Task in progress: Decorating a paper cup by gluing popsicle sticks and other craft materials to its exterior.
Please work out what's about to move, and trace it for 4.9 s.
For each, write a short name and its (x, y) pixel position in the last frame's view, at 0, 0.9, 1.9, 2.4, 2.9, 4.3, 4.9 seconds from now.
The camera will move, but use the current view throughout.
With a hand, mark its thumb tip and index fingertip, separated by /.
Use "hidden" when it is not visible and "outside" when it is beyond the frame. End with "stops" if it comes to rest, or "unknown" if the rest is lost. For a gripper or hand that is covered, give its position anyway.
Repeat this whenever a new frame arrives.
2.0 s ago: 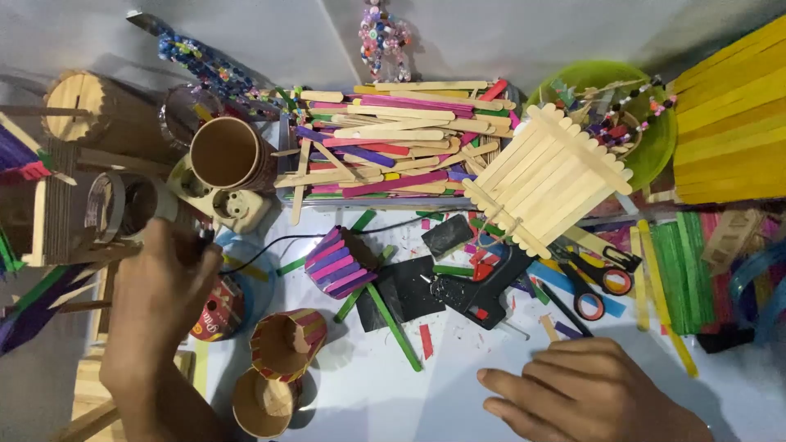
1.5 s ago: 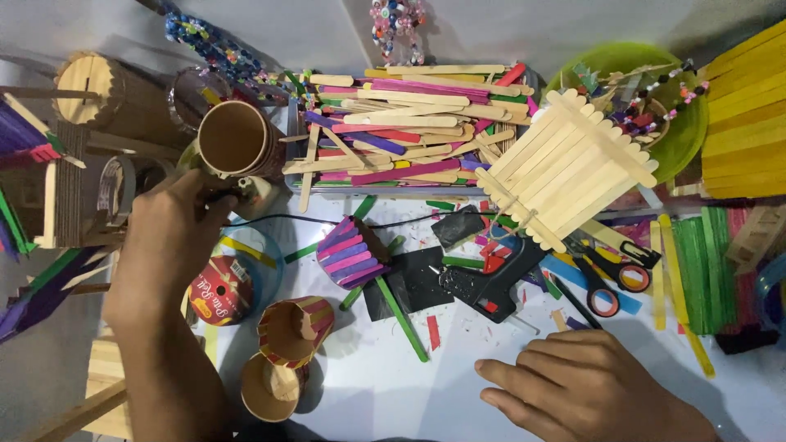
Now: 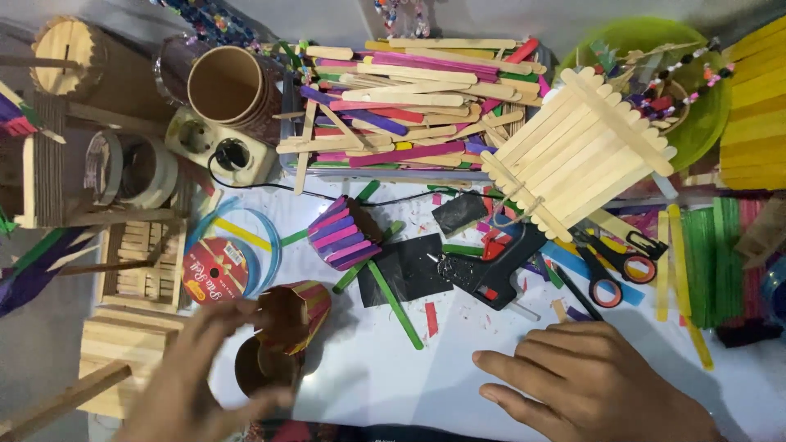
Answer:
red and yellow stick-covered cup: (292, 316) (389, 320) (592, 304) (514, 309) (524, 295) (281, 305) (236, 284)
red printed paper cup: (267, 366) hidden (402, 346) (349, 356) (519, 328) (473, 321) (471, 325)
right hand: (483, 388)/(479, 359) (459, 424)/(428, 379) (549, 349)/(696, 297) (521, 356)/(584, 276) (495, 328)/(564, 284) (464, 381)/(483, 343) (471, 376)/(464, 348)

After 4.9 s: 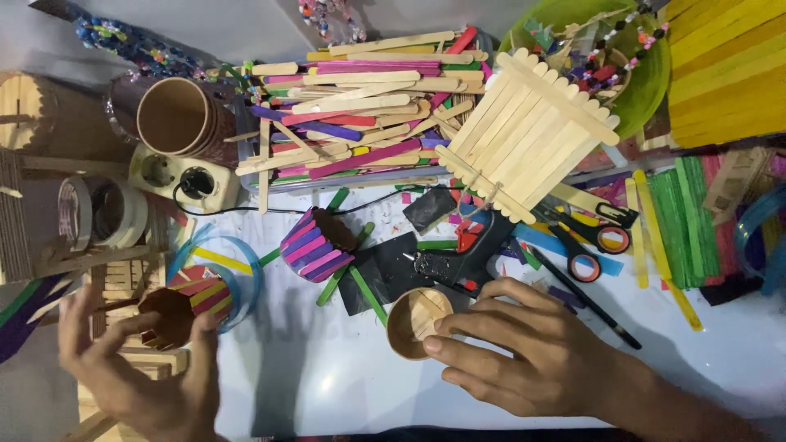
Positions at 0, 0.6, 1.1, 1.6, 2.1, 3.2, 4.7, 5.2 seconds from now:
red printed paper cup: (420, 323) (419, 319) (418, 320) (420, 322) (388, 320) (315, 256) (322, 261) (327, 261)
purple and pink stick-covered cup: (317, 244) (229, 270) (176, 243) (185, 240) stops
black hot glue gun: (468, 259) (468, 259) (468, 259) (468, 259) (468, 259) (468, 259) (454, 260) (422, 256)
left hand: (217, 312)/(151, 313) (252, 312)/(208, 285) (185, 278)/(160, 263) (189, 302)/(154, 272) (379, 349)/(382, 311) (311, 288)/(291, 268) (316, 284)/(305, 275) (325, 289)/(308, 284)
right hand: (445, 371)/(431, 345) (440, 376)/(424, 357) (437, 383)/(418, 360) (458, 357)/(436, 345) (448, 378)/(449, 293) (452, 294)/(453, 239) (468, 301)/(453, 253) (501, 287)/(495, 273)

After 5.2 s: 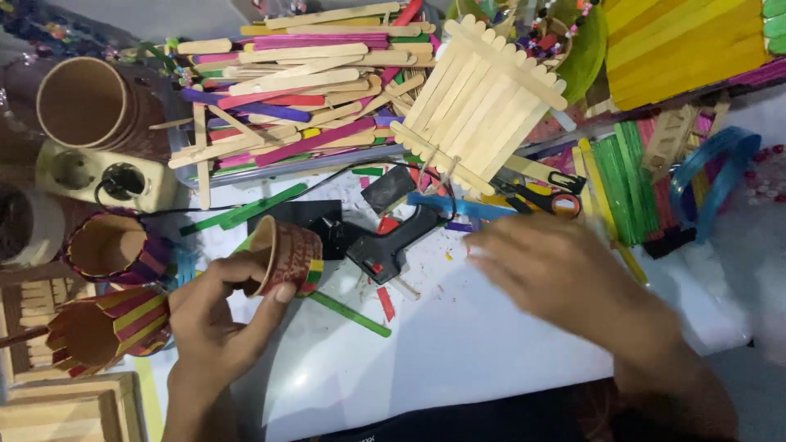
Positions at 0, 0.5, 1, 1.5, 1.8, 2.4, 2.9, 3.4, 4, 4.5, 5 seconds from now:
red printed paper cup: (286, 257) (296, 264) (307, 269) (313, 287) (309, 286) (297, 298) stops
short red stick piece: (386, 303) (386, 303) (382, 296) (392, 301) (399, 304) (417, 313) (431, 283) (417, 259) (405, 236) (357, 222) (393, 237)
black and red scissors: (547, 203) (547, 203) (547, 203) (547, 203) (547, 203) (547, 203) (547, 203) (547, 203) (533, 208) (553, 221) (544, 241)
left hand: (286, 286)/(267, 284) (282, 283)/(272, 279) (284, 283)/(286, 273) (327, 326)/(314, 319) (321, 328)/(314, 309) (427, 337)/(414, 311) (416, 293)/(411, 308) (410, 265)/(401, 268) (389, 251)/(413, 238) (352, 244)/(366, 200) (383, 268)/(399, 235)
right hand: (468, 264)/(461, 251) (418, 311)/(383, 306) (410, 301)/(385, 306) (405, 308)/(384, 290) (389, 321)/(410, 321) (427, 315)/(423, 307) (454, 283)/(427, 275) (587, 253)/(570, 250) (550, 218)/(534, 175) (582, 237)/(566, 197) (562, 271)/(553, 225)

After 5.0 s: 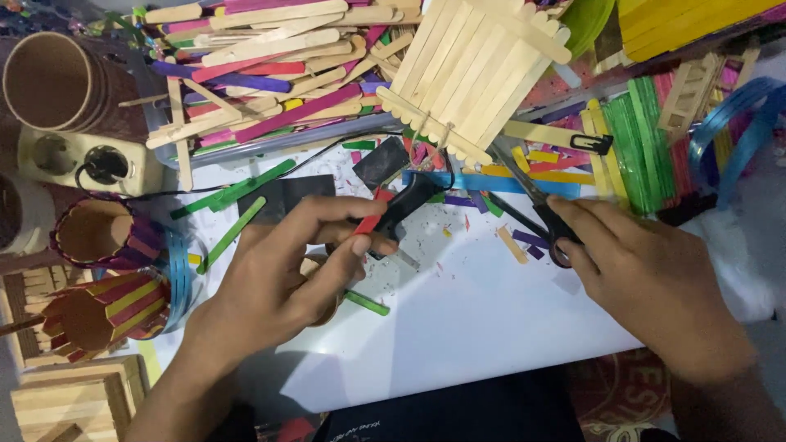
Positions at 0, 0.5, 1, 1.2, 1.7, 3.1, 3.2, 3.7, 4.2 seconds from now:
red printed paper cup: (317, 295) (317, 295) (317, 295) (317, 295) (317, 295) (320, 245) (305, 223) (283, 223) (217, 245)
short red stick piece: (372, 215) (396, 249) (420, 283) (429, 285) (438, 276) (432, 281) stops
black and red scissors: (547, 215) (539, 199) stops
left hand: (362, 249)/(380, 213) (373, 251)/(383, 235) (396, 292)/(403, 217) (401, 292)/(402, 228) (423, 281)/(398, 268) (324, 312)/(312, 280) (320, 299)/(294, 260) (308, 269)/(278, 219) (220, 279)/(210, 252)
right hand: (566, 246)/(556, 197) (531, 207)/(532, 179) (420, 277)/(400, 259) (427, 279)/(424, 265) (439, 278)/(433, 260) (471, 280)/(438, 274) (497, 250)/(473, 244) (616, 277)/(609, 253) (584, 299)/(571, 259)

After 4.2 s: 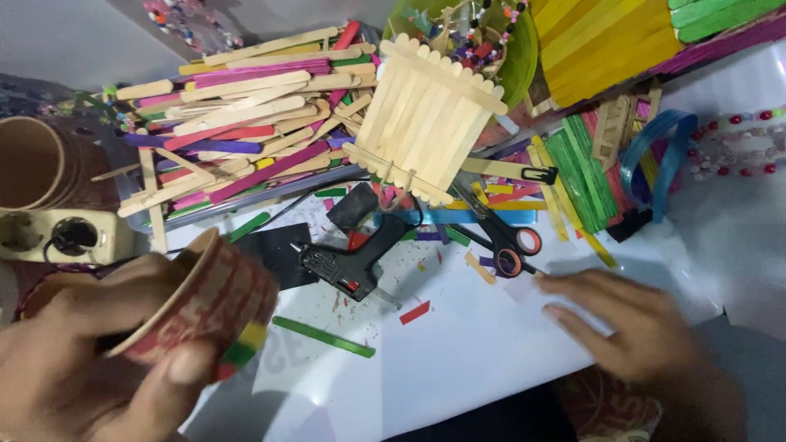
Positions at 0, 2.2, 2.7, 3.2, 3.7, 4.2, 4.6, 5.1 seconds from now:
red printed paper cup: (203, 307) (212, 317) (217, 322) (267, 282) (286, 244) (247, 226) (275, 238) (279, 248)
clear triangle ruler: hidden hidden hidden (611, 304) (332, 305) (380, 268) (376, 309) (386, 320)
left hand: (207, 340)/(194, 314) (221, 350)/(216, 312) (231, 357)/(216, 327) (255, 310)/(243, 278) (277, 282)/(260, 256) (261, 283)/(246, 263) (300, 312)/(297, 252) (315, 329)/(292, 288)

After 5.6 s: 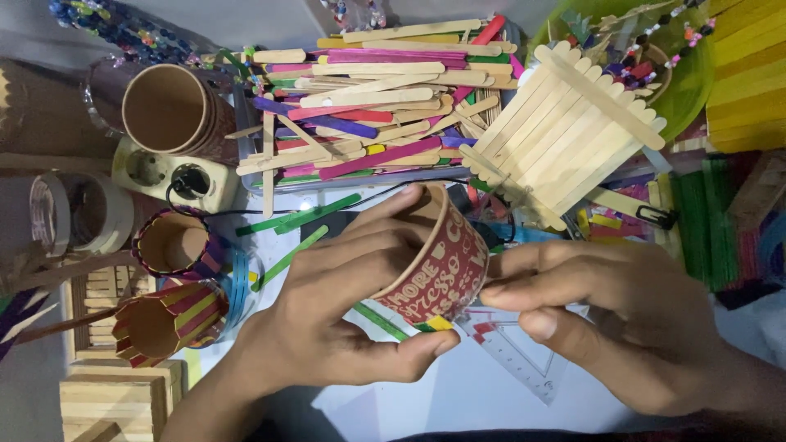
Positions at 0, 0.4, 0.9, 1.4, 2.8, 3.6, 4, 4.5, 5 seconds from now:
right hand: (533, 317)/(489, 294) (525, 312)/(483, 289) (523, 318)/(484, 293) (522, 317)/(483, 293) (521, 322)/(486, 296) (521, 322)/(489, 302) (520, 322)/(485, 302) (521, 323)/(485, 302) (518, 331)/(484, 304)

